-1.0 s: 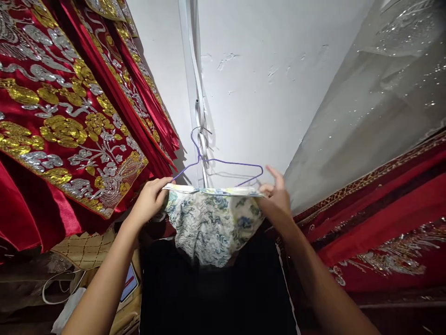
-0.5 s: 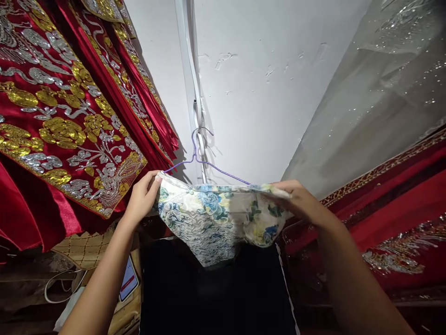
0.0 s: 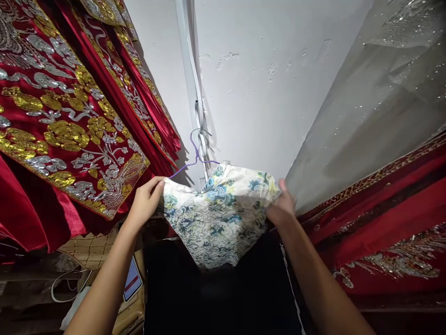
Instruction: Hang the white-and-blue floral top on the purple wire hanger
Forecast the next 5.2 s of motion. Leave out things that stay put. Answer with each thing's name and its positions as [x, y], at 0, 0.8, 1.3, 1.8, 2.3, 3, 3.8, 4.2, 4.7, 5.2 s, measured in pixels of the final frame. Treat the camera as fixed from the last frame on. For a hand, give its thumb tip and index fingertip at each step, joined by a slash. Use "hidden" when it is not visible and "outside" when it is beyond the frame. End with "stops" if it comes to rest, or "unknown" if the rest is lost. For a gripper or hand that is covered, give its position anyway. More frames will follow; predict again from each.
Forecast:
white-and-blue floral top: [216, 212] [215, 278] [182, 279] [209, 201] [200, 214] [205, 211] [205, 203] [207, 197] [213, 201] [212, 202]
purple wire hanger: [208, 172] [192, 255] [183, 245] [213, 161] [203, 169] [208, 164] stops
left hand: [165, 184]/[170, 180] [214, 225]/[219, 234] [212, 210]/[219, 221] [189, 218]/[189, 215] [178, 233]/[180, 230] [203, 236]/[209, 234] [214, 237]/[214, 236] [221, 228]/[221, 227] [208, 179]/[210, 180] [156, 204]/[159, 209]

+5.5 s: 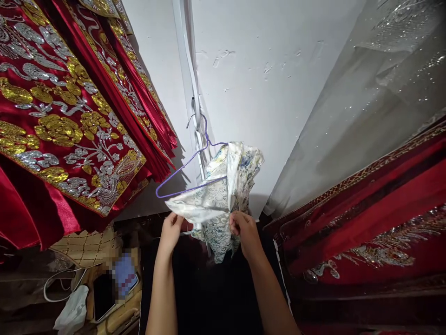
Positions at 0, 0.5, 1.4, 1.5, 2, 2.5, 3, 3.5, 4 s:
white-and-blue floral top: [220, 200] [222, 242] [209, 232] [212, 229] [214, 217] [209, 219] [206, 222] [199, 223] [205, 226]
purple wire hanger: [206, 163] [194, 169] [194, 169] [194, 169] [194, 169] [209, 168] [216, 165] [214, 167] [222, 166]
left hand: [187, 217]/[186, 219] [219, 217]/[224, 219] [186, 230]/[185, 237] [183, 235]/[175, 246] [174, 192]/[170, 201] [167, 190]/[157, 174] [168, 195]/[168, 179] [158, 187]/[166, 180] [170, 190]/[178, 174]
right hand: [231, 216]/[232, 226] [225, 213]/[213, 224] [222, 185]/[224, 192] [228, 187]/[235, 195] [245, 187]/[252, 196] [243, 188]/[247, 195] [230, 187]/[232, 192] [213, 193]/[222, 200] [217, 195]/[227, 201]

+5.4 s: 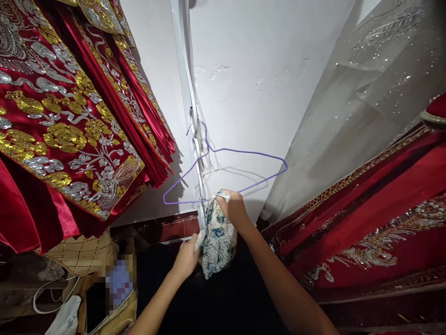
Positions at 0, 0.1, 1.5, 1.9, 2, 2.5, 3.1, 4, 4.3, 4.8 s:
white-and-blue floral top: [217, 237] [213, 234] [227, 213] [218, 210] [218, 210] [221, 221] [178, 259] [194, 207] [202, 207] [200, 202]
purple wire hanger: [220, 170] [220, 170] [206, 169] [208, 170] [208, 169] [204, 186] [166, 235] [184, 166] [199, 173] [196, 170]

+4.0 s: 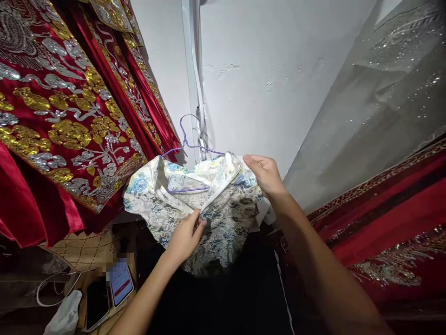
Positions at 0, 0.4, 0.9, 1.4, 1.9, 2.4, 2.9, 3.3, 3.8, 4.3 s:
white-and-blue floral top: [199, 209] [206, 209] [205, 204] [209, 208] [210, 205] [216, 205] [224, 216] [211, 234] [210, 247] [225, 251]
purple wire hanger: [191, 167] [206, 175] [203, 172] [203, 172] [203, 172] [206, 176] [214, 176] [207, 174] stops
left hand: [205, 222]/[206, 222] [209, 232]/[213, 238] [218, 236]/[210, 235] [203, 179]/[187, 180] [216, 190]/[205, 193] [205, 216]/[204, 194] [191, 196]/[192, 194] [188, 213]/[187, 209] [223, 254]/[228, 244] [206, 255]/[201, 259]
right hand: [246, 158]/[241, 162] [267, 176]/[261, 181] [213, 241]/[212, 240] [214, 238]/[220, 246] [219, 188]/[214, 184] [268, 164]/[267, 170] [281, 213]/[274, 215] [257, 223]/[259, 223] [211, 221]/[215, 235] [226, 226]/[227, 222]

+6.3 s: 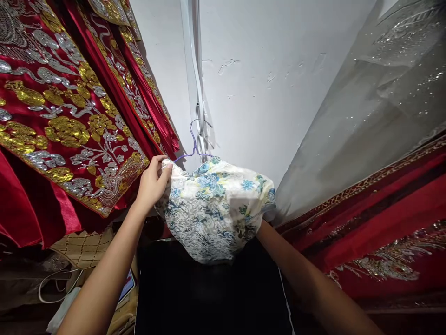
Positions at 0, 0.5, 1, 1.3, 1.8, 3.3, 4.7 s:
white-and-blue floral top: [215, 207] [214, 206] [208, 238] [184, 273] [194, 261] [195, 218] [201, 211]
purple wire hanger: [202, 165] [200, 158] [176, 204] [169, 235] [177, 247] [205, 173] [206, 176]
left hand: [172, 167]/[171, 162] [165, 165]/[168, 170] [168, 186]/[169, 199] [182, 182]/[177, 220] [154, 183]/[186, 198] [200, 242]/[199, 232] [206, 240]/[207, 247]

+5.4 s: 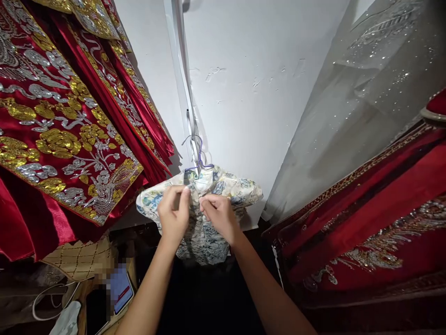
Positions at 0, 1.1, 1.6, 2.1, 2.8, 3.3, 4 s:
white-and-blue floral top: [201, 209] [218, 217] [219, 239] [209, 254] [204, 236] [204, 235] [206, 231]
purple wire hanger: [200, 177] [200, 177] [200, 177] [200, 177] [200, 177] [200, 177] [211, 181]
left hand: [187, 191]/[190, 194] [186, 222]/[191, 227] [208, 224]/[210, 233] [206, 227]/[212, 229] [183, 255]/[180, 259] [181, 250]/[179, 253] [165, 218]/[165, 212]
right hand: [201, 201]/[202, 213] [206, 222]/[205, 231] unknown

